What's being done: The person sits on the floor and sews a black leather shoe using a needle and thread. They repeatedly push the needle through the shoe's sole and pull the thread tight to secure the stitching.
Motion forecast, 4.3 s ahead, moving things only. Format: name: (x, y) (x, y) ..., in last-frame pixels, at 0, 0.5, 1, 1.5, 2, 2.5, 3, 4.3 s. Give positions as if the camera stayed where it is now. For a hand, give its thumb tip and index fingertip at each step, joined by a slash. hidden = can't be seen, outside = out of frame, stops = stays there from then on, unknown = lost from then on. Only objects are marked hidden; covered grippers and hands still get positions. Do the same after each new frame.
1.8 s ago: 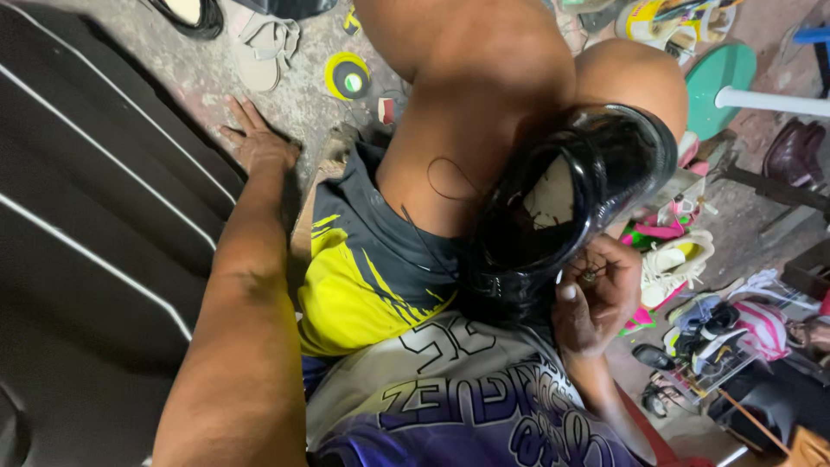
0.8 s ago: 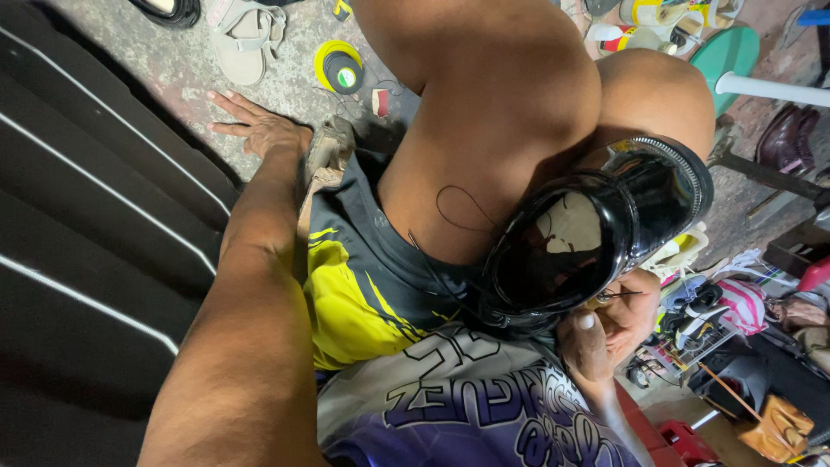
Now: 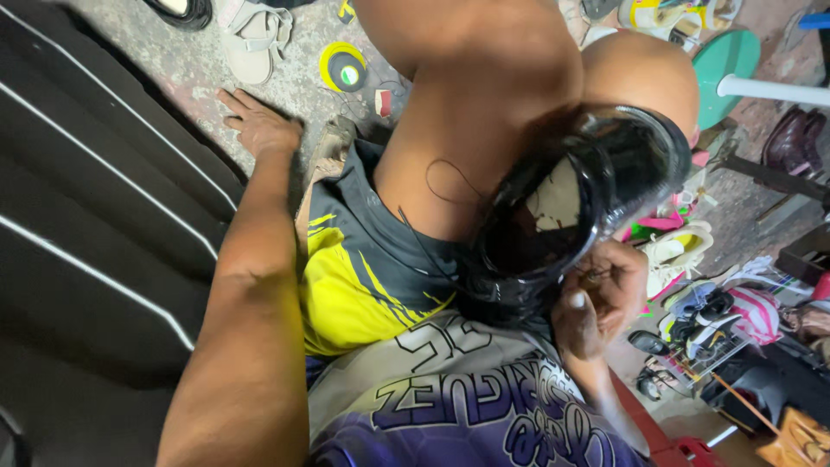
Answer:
glossy black leather shoe: (580, 208) (560, 207) (584, 213) (539, 188) (580, 190) (543, 182) (519, 188) (530, 201)
wooden-handled stitching awl: (590, 279) (594, 275) (591, 279) (612, 271) (623, 276) (608, 280) (626, 285) (713, 264)
black sewing thread: (447, 192) (447, 192) (430, 189) (411, 187) (592, 197) (594, 192) (577, 205) (634, 182)
left hand: (301, 116)/(219, 80) (279, 64)/(251, 59) (536, 252)/(545, 227) (454, 187)/(413, 235) (544, 244)/(552, 232) (473, 226)/(469, 253) (480, 229)/(490, 250) (519, 231)/(526, 227)
right hand: (581, 293)/(604, 251) (576, 285)/(596, 236) (567, 282)/(592, 238) (541, 287)/(601, 230) (558, 294)/(618, 226) (557, 299)/(599, 228) (583, 313)/(636, 242) (686, 282)/(669, 282)

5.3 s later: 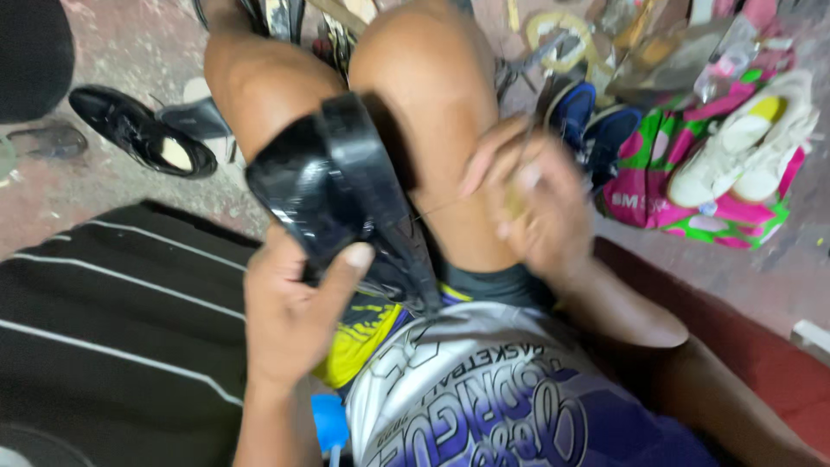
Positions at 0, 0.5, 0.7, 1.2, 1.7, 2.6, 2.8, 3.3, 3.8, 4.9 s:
glossy black leather shoe: (344, 201) (363, 263) (368, 259) (359, 243) (372, 226) (356, 215) (351, 212) (364, 209) (371, 209) (363, 207)
wooden-handled stitching awl: (519, 197) (546, 239) (445, 289) (384, 271) (422, 231) (407, 224) (404, 222) (454, 203) (459, 198) (421, 213)
black sewing thread: (444, 205) (478, 183) (482, 155) (482, 155) (482, 155) (482, 155) (482, 155) (269, 293) hidden (496, 130)
left hand: (363, 250)/(354, 229) (297, 284)/(321, 247) (305, 279)/(327, 243) (317, 273)/(333, 237) (391, 294)/(370, 234) (405, 280)/(358, 256) (403, 280)/(351, 265) (298, 254)/(247, 227) (328, 244)/(322, 233) (334, 236)/(333, 252)
right hand: (518, 166)/(495, 174) (530, 229)/(510, 214) (451, 284)/(419, 276) (426, 278)/(390, 263) (456, 230)/(425, 223) (431, 222)/(413, 209) (424, 222)/(414, 211) (423, 217)/(440, 206) (425, 211)/(442, 202) (430, 221)/(426, 207)

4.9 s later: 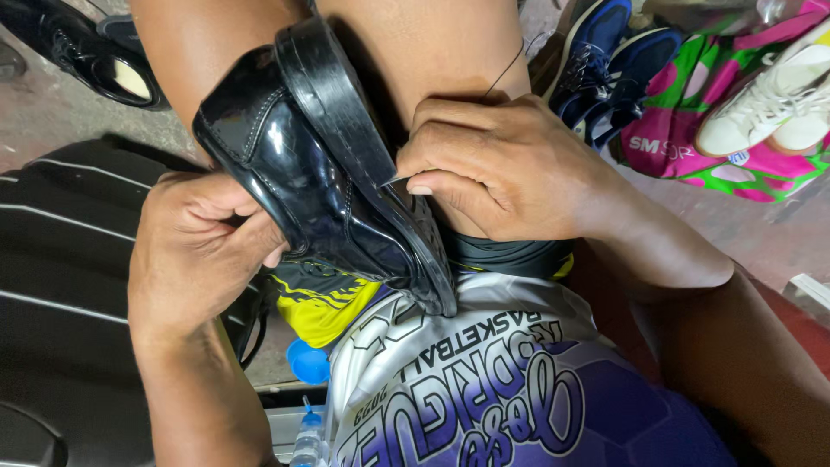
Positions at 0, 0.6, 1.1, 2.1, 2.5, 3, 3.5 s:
glossy black leather shoe: (331, 169) (319, 161) (323, 170) (339, 178) (331, 194) (357, 186) (370, 174)
wooden-handled stitching awl: (402, 180) (397, 178) (397, 176) (444, 170) (412, 187) (436, 176) (445, 168)
black sewing thread: (503, 73) (506, 69) (509, 67) (258, 178) stops
left hand: (297, 202)/(296, 223) (282, 191)/(284, 226) (296, 193)/(306, 209) (172, 253)/outside (208, 209)/(53, 179) (150, 208)/(146, 257) (149, 197)/(15, 199)
right hand: (413, 191)/(409, 174) (405, 186)/(405, 169) (406, 186)/(408, 167) (409, 182)/(410, 174) (387, 196)/(380, 190) (405, 175)/(400, 171) (409, 170)/(428, 166)

